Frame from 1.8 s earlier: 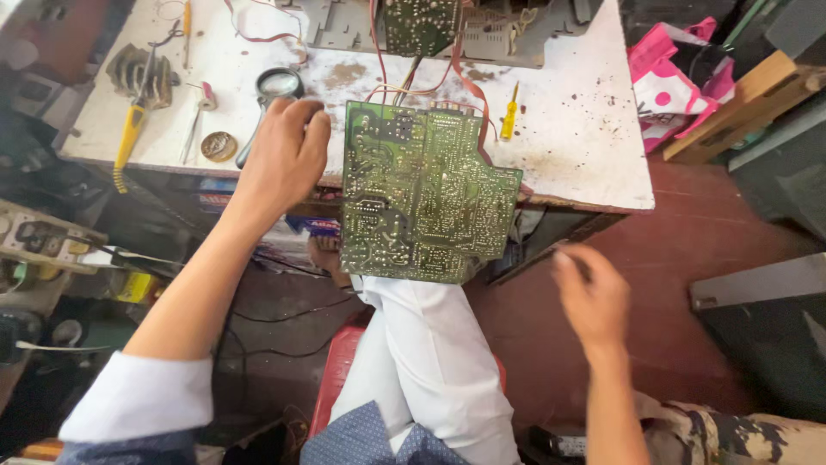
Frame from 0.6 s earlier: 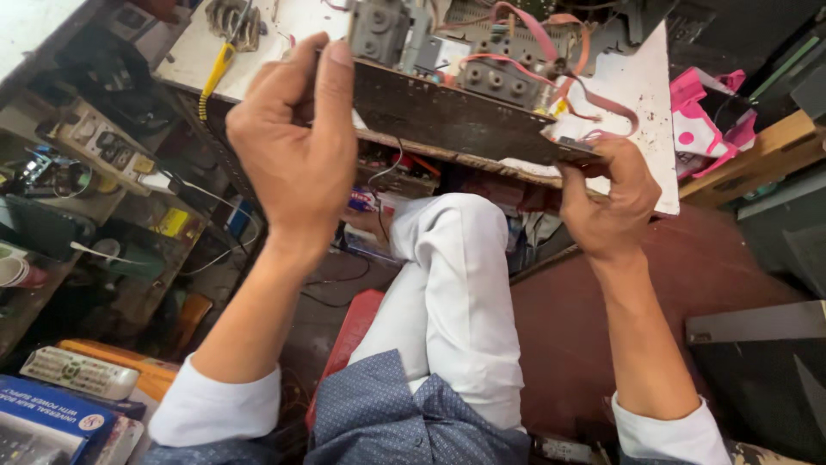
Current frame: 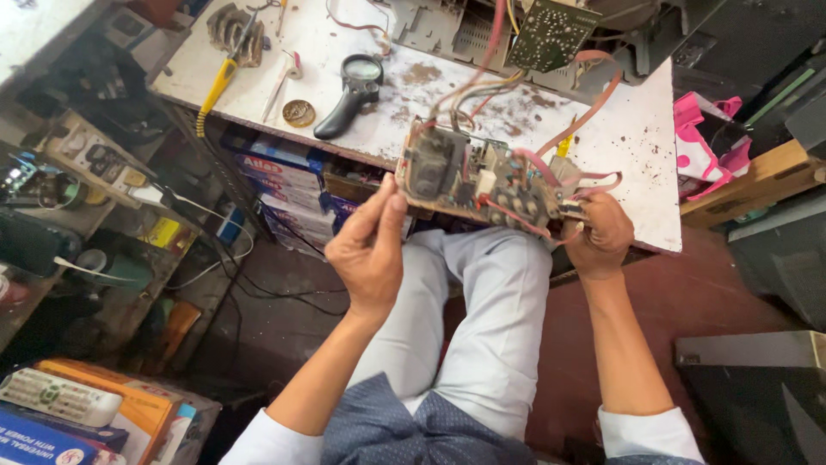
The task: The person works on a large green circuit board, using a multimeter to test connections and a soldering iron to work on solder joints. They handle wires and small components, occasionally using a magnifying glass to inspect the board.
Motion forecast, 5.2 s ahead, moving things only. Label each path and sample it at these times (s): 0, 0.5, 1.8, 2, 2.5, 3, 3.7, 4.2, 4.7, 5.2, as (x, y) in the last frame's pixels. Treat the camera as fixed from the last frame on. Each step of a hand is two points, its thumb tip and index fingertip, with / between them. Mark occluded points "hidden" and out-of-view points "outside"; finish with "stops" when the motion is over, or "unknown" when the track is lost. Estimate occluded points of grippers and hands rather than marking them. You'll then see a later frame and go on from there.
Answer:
large green circuit board: (484, 187) (491, 180) (478, 171) (478, 171) (478, 171) (479, 166) (485, 191) (470, 160) (478, 144) (480, 139)
left hand: (397, 202)/(387, 178) (416, 231)/(416, 214) (389, 190)/(388, 199) (375, 188)/(369, 173) (398, 233)/(410, 212) (406, 221)/(412, 207) (384, 131)/(400, 123) (408, 62)/(408, 65) (415, 49)/(414, 50) (406, 52)/(405, 57)
right hand: (569, 203)/(577, 205) (572, 223)/(569, 212) (498, 153)/(500, 152) (533, 172)/(539, 162) (534, 243)/(547, 217) (517, 235)/(530, 205) (577, 179)/(569, 150) (535, 97)/(527, 104) (544, 66)/(540, 69) (585, 160)/(586, 159)

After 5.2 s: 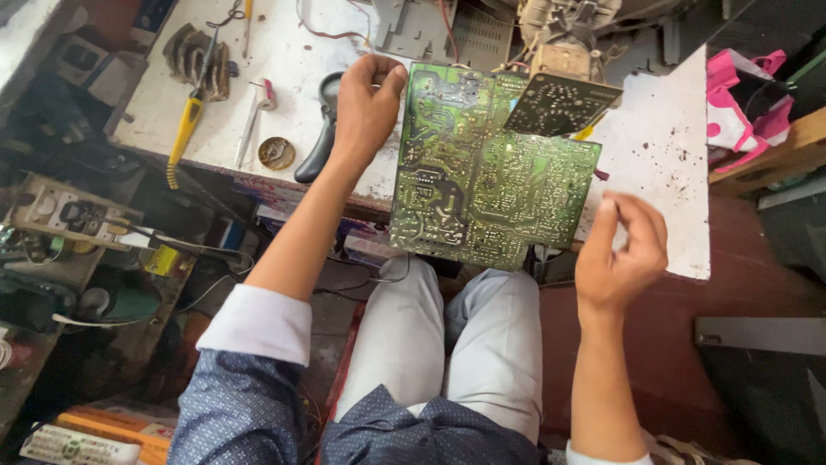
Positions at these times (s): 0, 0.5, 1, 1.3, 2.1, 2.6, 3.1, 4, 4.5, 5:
yellow soldering iron: (192, 111) (187, 119) (240, 237) (480, 378) outside (734, 352) (705, 312) (701, 304) (710, 323) (628, 310)
left hand: (399, 70)/(398, 74) (191, 149)/(173, 151) (265, 278)/(252, 280) (432, 419)/(423, 402) (468, 407)/(467, 387) (465, 402)/(461, 381) (462, 399)/(458, 378) (459, 396)/(451, 380) (424, 347)/(419, 335) (285, 212)/(263, 186)
right hand: (611, 202)/(612, 199) (607, 268)/(605, 256) (331, 317)/(310, 297) (461, 396)/(485, 379) outside (740, 343)/(733, 350) (702, 299)/(694, 307) (699, 291)/(692, 302) (731, 322)/(722, 332) (651, 305)/(644, 325)

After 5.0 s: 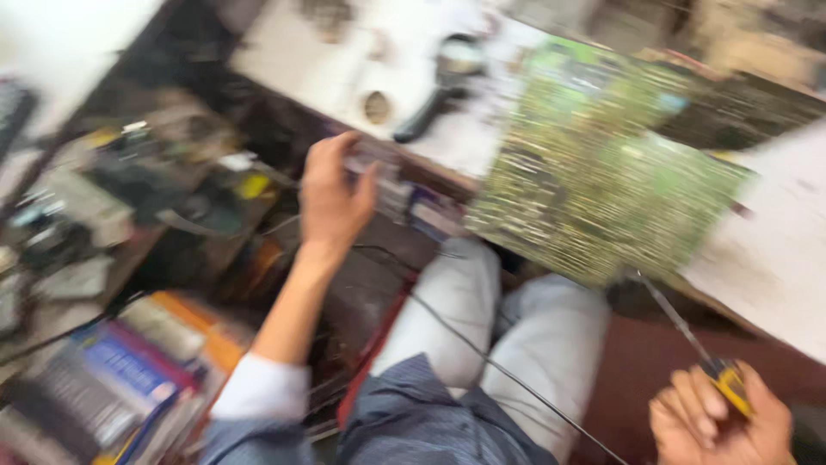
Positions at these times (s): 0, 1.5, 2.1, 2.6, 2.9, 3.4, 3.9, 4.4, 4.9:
yellow soldering iron: (723, 377) (540, 269) (689, 295) (693, 275) (689, 270) (699, 276) (709, 282) (616, 275) (418, 172)
small round flux tin: (376, 107) (419, 191) (432, 216) (443, 250) (440, 249) (438, 247) (437, 245) (335, 99) (392, 85)
left hand: (370, 170)/(356, 140) (433, 219)/(384, 140) (444, 242)/(403, 168) (453, 274)/(425, 211) (449, 274)/(421, 210) (448, 272)/(419, 208) (446, 269)/(419, 206) (352, 115)/(312, 74) (361, 103)/(355, 96)
right hand: (755, 381)/(739, 401) (562, 265)/(548, 268) (723, 305)/(705, 304) (728, 282)/(711, 285) (722, 276)/(704, 278) unknown

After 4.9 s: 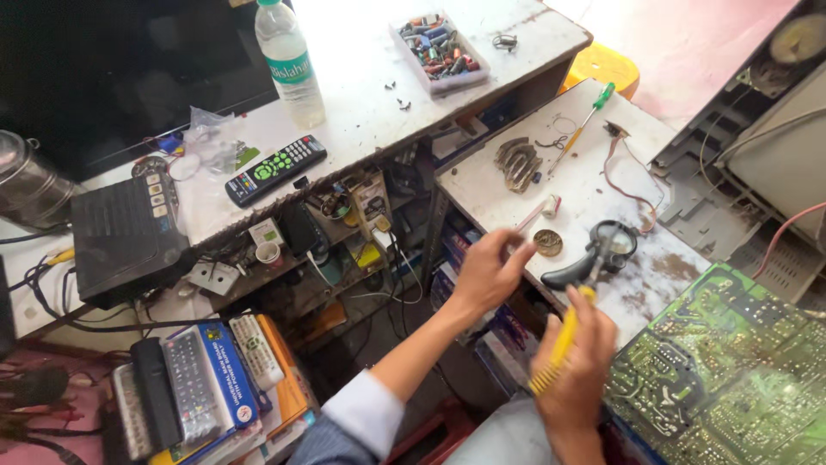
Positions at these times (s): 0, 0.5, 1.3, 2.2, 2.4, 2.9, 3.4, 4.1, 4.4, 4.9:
large green circuit board: (716, 375) (716, 375) (716, 375) (704, 434) (733, 455) outside (732, 463) (688, 382) (690, 373) (710, 357)
yellow soldering iron: (568, 325) (473, 211) (486, 188) stops
left hand: (531, 252)/(526, 244) (470, 225)/(465, 224) (598, 253)/(603, 248) (686, 331)/(663, 333) (675, 392)/(664, 389) outside (613, 445)/(615, 434) (586, 364)/(589, 354) (590, 361)/(591, 358) (602, 357)/(604, 350)
right hand: (553, 325)/(574, 299) (505, 310)/(532, 277) outside outside outside outside outside outside outside outside

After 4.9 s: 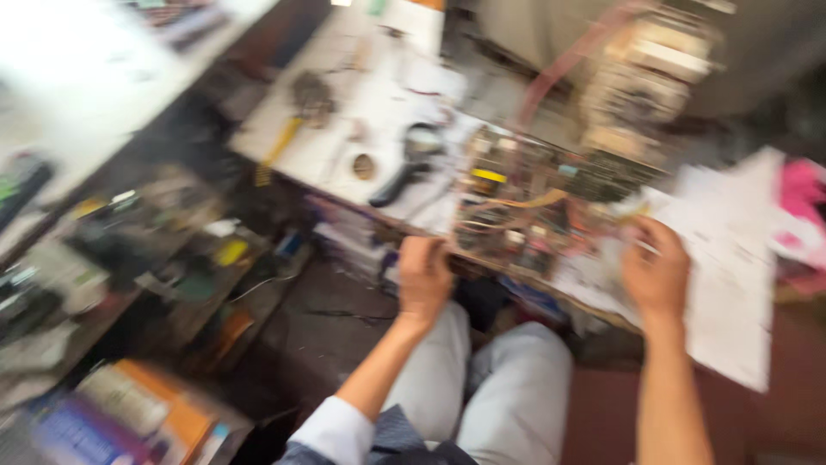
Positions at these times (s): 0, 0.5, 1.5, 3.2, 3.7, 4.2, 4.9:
small circuit board with ribbon cable: (395, 34) (395, 34) hidden (402, 52) (392, 72) (364, 132) (415, 291)
left hand: (442, 246)/(440, 240) (384, 270)/(379, 266) (355, 297)/(351, 288) (393, 16)/(394, 18) outside (327, 103)/(340, 102) (445, 320)/(460, 328)
right hand: (633, 236)/(641, 222) (672, 273)/(675, 260) (594, 334)/(594, 325) unknown

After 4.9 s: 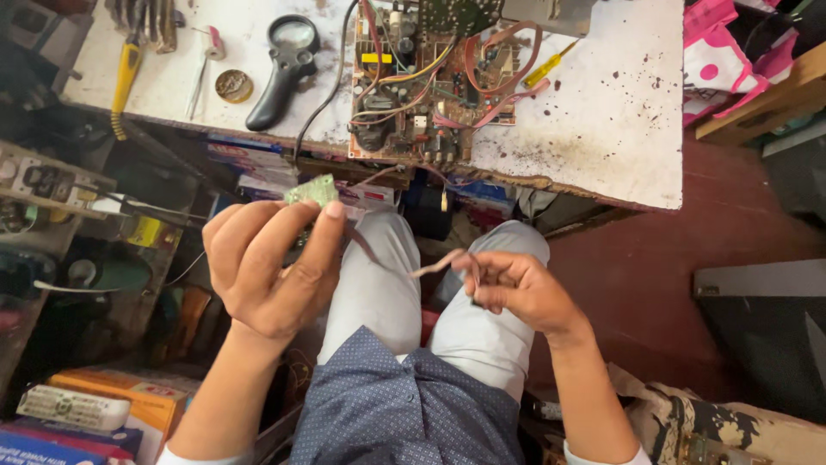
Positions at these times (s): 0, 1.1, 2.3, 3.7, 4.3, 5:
small circuit board with ribbon cable: (314, 196) (455, 268) (675, 196) (658, 188) (578, 224) (508, 245)
left hand: (330, 208)/(337, 206) (498, 275)/(471, 247) (682, 235)/(652, 183) (667, 223)/(638, 176) (579, 253)/(560, 197) (460, 245)/(455, 224)
right hand: (478, 292)/(461, 271) (527, 141)/(525, 117) (518, 114)/(515, 105) (517, 114)/(516, 107) (523, 116)/(513, 108) (573, 64)/(575, 55)

